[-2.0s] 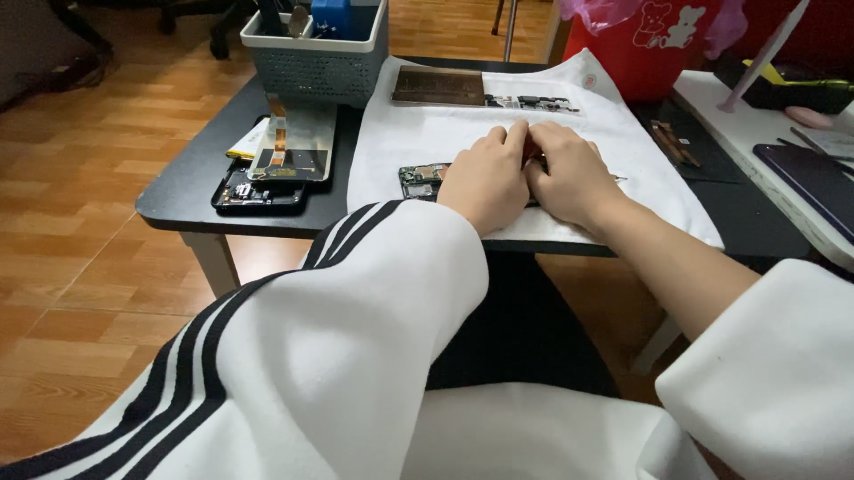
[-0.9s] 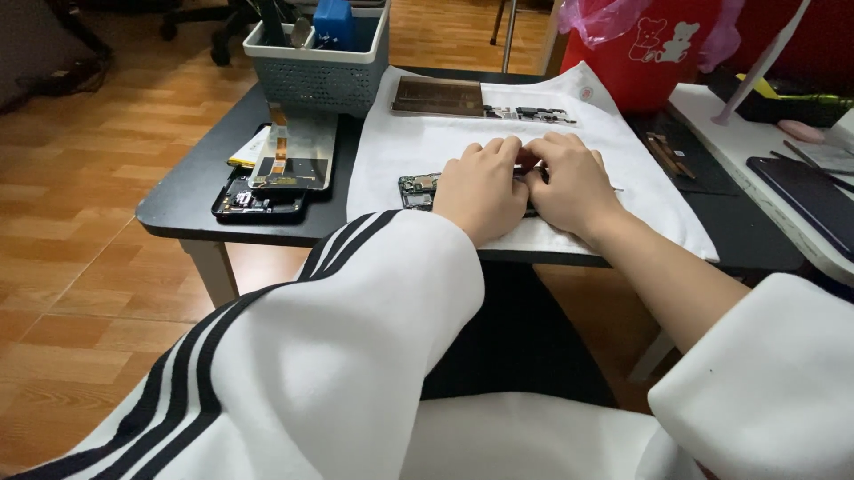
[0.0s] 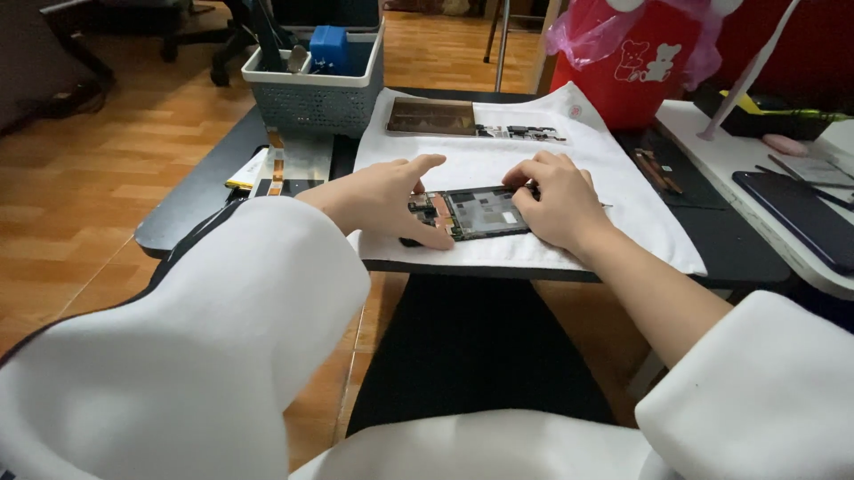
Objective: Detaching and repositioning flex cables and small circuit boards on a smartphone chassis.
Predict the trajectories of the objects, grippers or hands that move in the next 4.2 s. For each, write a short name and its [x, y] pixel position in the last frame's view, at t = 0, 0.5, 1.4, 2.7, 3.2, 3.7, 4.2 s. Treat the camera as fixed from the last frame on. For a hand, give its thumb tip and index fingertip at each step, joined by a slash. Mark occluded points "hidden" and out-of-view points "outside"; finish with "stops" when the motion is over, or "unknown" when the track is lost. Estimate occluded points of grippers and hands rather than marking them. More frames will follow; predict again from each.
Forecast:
open smartphone chassis: [474, 215] [470, 215] [468, 197] [474, 197] stops
left hand: [451, 250]/[440, 161] [458, 251]/[444, 163] [483, 207]/[473, 150] [540, 213]/[497, 174] [537, 213]/[496, 174] [531, 208]/[500, 174] [553, 217]/[518, 178]
right hand: [521, 192]/[505, 187] [508, 189]/[505, 184] [517, 184]/[513, 176] [603, 177]/[586, 155] [575, 192]/[554, 195] [579, 192]/[556, 193] [554, 186]/[537, 179]

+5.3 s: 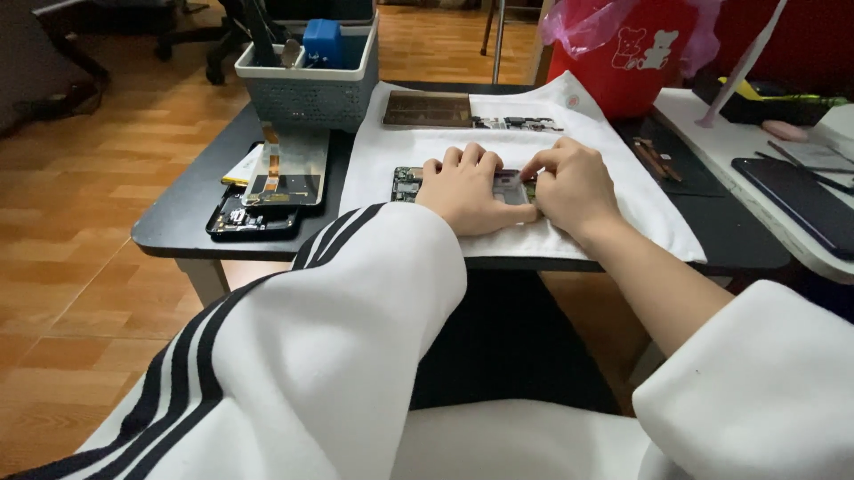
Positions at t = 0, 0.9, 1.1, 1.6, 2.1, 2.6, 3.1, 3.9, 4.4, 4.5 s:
left hand: [539, 212]/[499, 169] [543, 209]/[503, 169] [541, 210]/[499, 168] [544, 208]/[505, 170] [541, 208]/[505, 170] [543, 208]/[509, 170] [548, 206]/[515, 171] stops

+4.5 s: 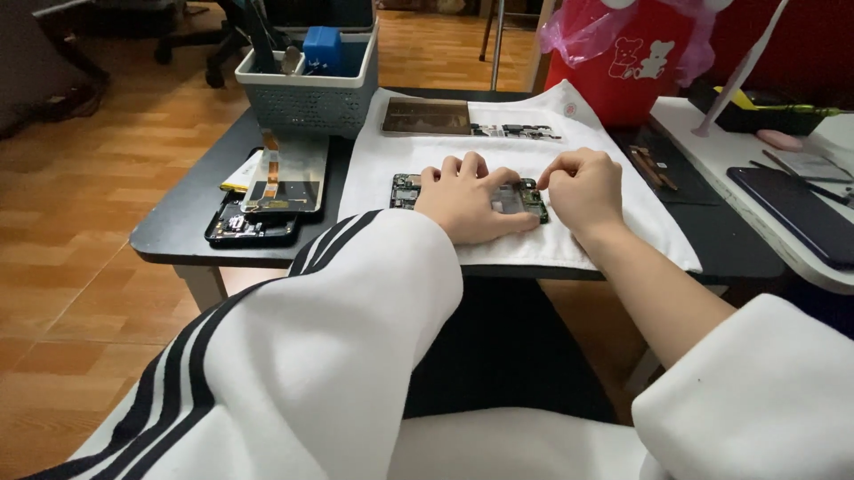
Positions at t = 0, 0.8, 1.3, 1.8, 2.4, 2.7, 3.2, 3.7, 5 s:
open smartphone chassis: [470, 199] [466, 198] [470, 187] [474, 165] [473, 168] [473, 168] [472, 168] [472, 168] [472, 176]
left hand: [541, 219]/[515, 180] [387, 109]/[386, 144] [420, 139]/[390, 144] [407, 117]/[414, 111] [428, 143]/[420, 118] [428, 140]/[422, 121] [416, 138]/[416, 120] [415, 148]/[415, 122] [422, 165]/[441, 133]
right hand: [566, 184]/[538, 185] [539, 179]/[545, 210] [546, 165]/[555, 203] [551, 156]/[551, 188] [548, 151]/[545, 177] [547, 153]/[544, 177] [547, 152]/[542, 177] [549, 152]/[543, 177] [547, 157]/[544, 186]

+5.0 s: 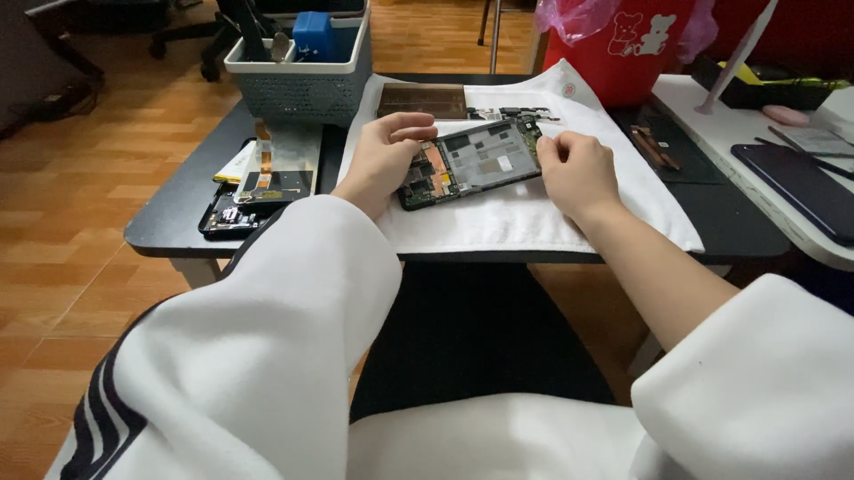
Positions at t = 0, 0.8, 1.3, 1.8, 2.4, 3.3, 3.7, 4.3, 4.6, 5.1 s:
left hand: [418, 152]/[436, 119] [434, 167]/[426, 159] [431, 168]/[433, 157] [426, 168]/[432, 162] [462, 161]/[442, 160] [485, 157]/[469, 157] [468, 200]/[440, 175] [467, 205]/[450, 156] [445, 163]/[448, 157] [437, 171]/[450, 152]
right hand: [546, 141]/[544, 170] [541, 160]/[547, 173] [468, 194]/[509, 150] [473, 199]/[513, 155] [473, 198]/[512, 158] [470, 195]/[510, 158] [470, 196]/[513, 158] [473, 181]/[511, 156] [524, 159]/[511, 156] [537, 162]/[516, 153]

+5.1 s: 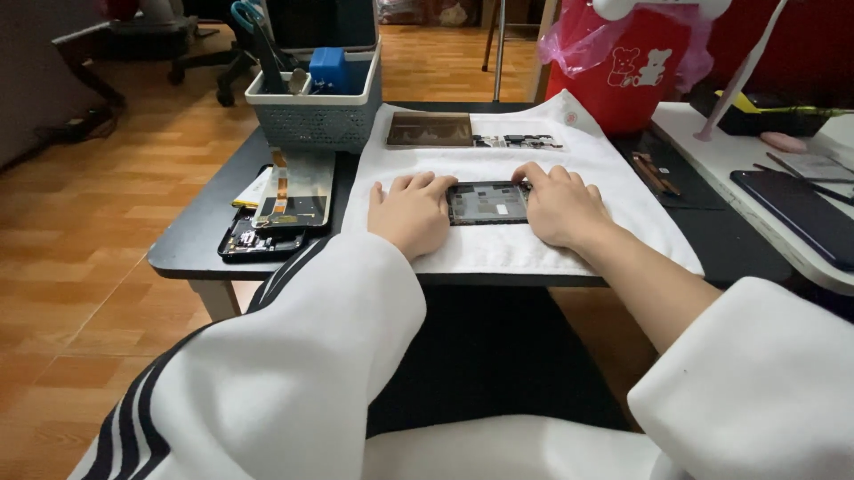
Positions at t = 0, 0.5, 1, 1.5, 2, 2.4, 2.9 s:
left hand: [442, 196]/[454, 178] [458, 195]/[457, 181] stops
right hand: [538, 188]/[519, 178] [542, 187]/[514, 182] [541, 187]/[514, 180] [541, 187]/[515, 181] [543, 188]/[515, 180] [545, 180]/[526, 174] [503, 178]/[512, 169]

